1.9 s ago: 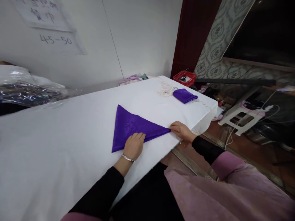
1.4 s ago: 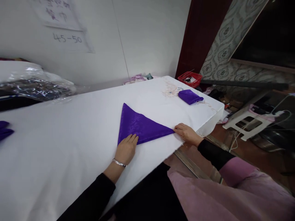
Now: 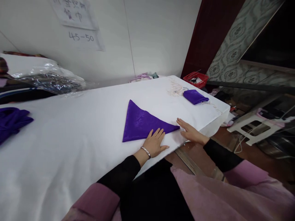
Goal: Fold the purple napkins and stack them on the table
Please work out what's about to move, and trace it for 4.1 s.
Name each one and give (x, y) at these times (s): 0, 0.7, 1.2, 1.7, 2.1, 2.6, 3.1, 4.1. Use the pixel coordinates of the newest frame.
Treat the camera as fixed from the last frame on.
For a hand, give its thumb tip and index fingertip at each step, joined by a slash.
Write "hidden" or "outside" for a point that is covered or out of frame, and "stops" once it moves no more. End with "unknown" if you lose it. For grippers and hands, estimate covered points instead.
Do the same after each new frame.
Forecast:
purple napkin: (142, 122) (142, 122) (142, 123) (141, 120) (143, 124) (145, 125) (144, 124) (146, 128)
left hand: (169, 146)/(166, 134) (163, 146)/(161, 135) (133, 136)/(131, 140) (158, 135)/(155, 128) (153, 146)/(144, 132) (140, 135)/(132, 128) (139, 132)/(133, 124) (139, 133)/(134, 126)
right hand: (180, 131)/(174, 121) (168, 129)/(167, 122) (169, 130)/(167, 123) (169, 130)/(167, 123) (169, 130)/(167, 125) (169, 130)/(166, 125) (163, 127)/(161, 119) (125, 114)/(125, 108)

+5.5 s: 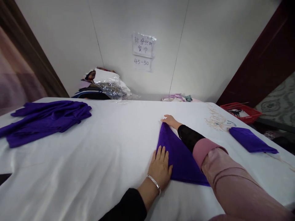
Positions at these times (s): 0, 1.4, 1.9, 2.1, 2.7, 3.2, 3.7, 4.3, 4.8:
left hand: (172, 165)/(168, 151) (171, 163)/(167, 151) (169, 161)/(164, 148) (170, 160)/(164, 148) (173, 177)/(175, 171) (172, 176)/(175, 173) (171, 174)/(174, 172) (172, 173)/(172, 171) (170, 172)/(171, 170)
right hand: (161, 120)/(163, 116) (175, 146)/(172, 137) (203, 195)/(197, 172) (215, 197)/(209, 177) (230, 192)/(219, 180) (180, 204)/(176, 172) (224, 192)/(214, 177) (230, 180)/(222, 177) (232, 189)/(222, 183)

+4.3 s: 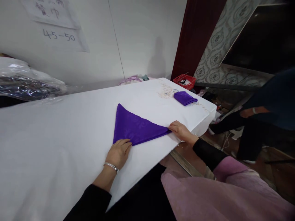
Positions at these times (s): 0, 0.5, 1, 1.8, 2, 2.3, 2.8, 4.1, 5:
purple napkin: (134, 128) (133, 128) (134, 128) (137, 133) (136, 135) (136, 136) (137, 132) (135, 128) (134, 129)
left hand: (130, 145)/(132, 143) (129, 145)/(131, 144) (128, 147)/(130, 141) (163, 148)/(165, 138) (162, 146)/(166, 141) (162, 146)/(166, 144) (137, 153)/(137, 147) (117, 143)/(115, 137) (114, 144)/(114, 138)
right hand: (170, 128)/(167, 129) (172, 133)/(167, 133) (171, 130)/(168, 131) (178, 143)/(176, 145) (176, 143)/(170, 139) (168, 144)/(162, 133) (151, 121)/(152, 122) (135, 112)/(137, 113) (136, 110)/(136, 107)

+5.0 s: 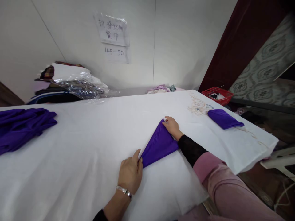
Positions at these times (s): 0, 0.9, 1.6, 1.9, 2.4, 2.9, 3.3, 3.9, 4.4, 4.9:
purple napkin: (160, 144) (154, 144) (164, 152) (164, 150) (162, 150) (164, 151) (164, 151) (162, 149) stops
left hand: (140, 159)/(140, 150) (129, 154)/(130, 151) (160, 168)/(158, 153) (162, 168)/(162, 156) (126, 149)/(127, 143) (129, 147)/(129, 148) (129, 147)/(129, 152) (130, 146)/(132, 144) (134, 149)/(135, 151) (149, 141)/(138, 148)
right hand: (164, 122)/(164, 118) (166, 126)/(163, 126) (182, 136)/(181, 135) (184, 137)/(182, 136) (183, 137)/(181, 135) (182, 136)/(181, 134) (182, 135)/(181, 134) (182, 135)/(179, 130) (181, 135)/(176, 136) (164, 133)/(174, 135)

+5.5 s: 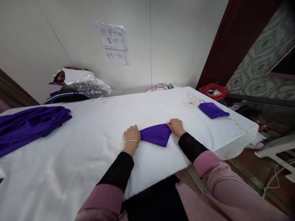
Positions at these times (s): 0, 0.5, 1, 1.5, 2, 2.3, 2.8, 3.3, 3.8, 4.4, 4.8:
left hand: (138, 131)/(138, 127) (145, 136)/(148, 130) (146, 136)/(149, 130) (145, 133)/(147, 129) (149, 130)/(150, 129) (149, 131)/(151, 132) (150, 131)/(150, 131) (150, 130)/(151, 131) (151, 130)/(151, 131) (150, 128)/(150, 132) (147, 128)/(148, 131)
right hand: (167, 123)/(170, 124) (167, 123)/(166, 123) (146, 141)/(146, 129) (164, 125)/(162, 124) (163, 127)/(162, 126) (162, 128)/(160, 127) (163, 128)/(161, 126) (163, 126)/(162, 127) (162, 128)/(162, 129) (162, 125)/(163, 126) (163, 125)/(165, 126)

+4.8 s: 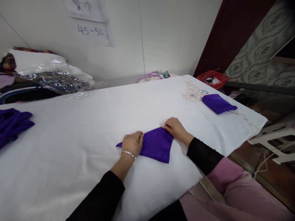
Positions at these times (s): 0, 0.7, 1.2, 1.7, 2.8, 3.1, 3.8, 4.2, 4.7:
purple napkin: (156, 144) (157, 141) (156, 143) (155, 144) (157, 142) (157, 141) (157, 141) (158, 142) (164, 143)
left hand: (143, 134)/(143, 136) (140, 139)/(148, 132) (147, 141)/(151, 133) stops
right hand: (162, 127)/(165, 128) (168, 124)/(168, 125) (153, 144)/(149, 128) (152, 145)/(151, 129) (175, 122)/(176, 123) (175, 122)/(175, 122) (176, 123)/(174, 124) (177, 124)/(176, 125) (189, 130)/(186, 128)

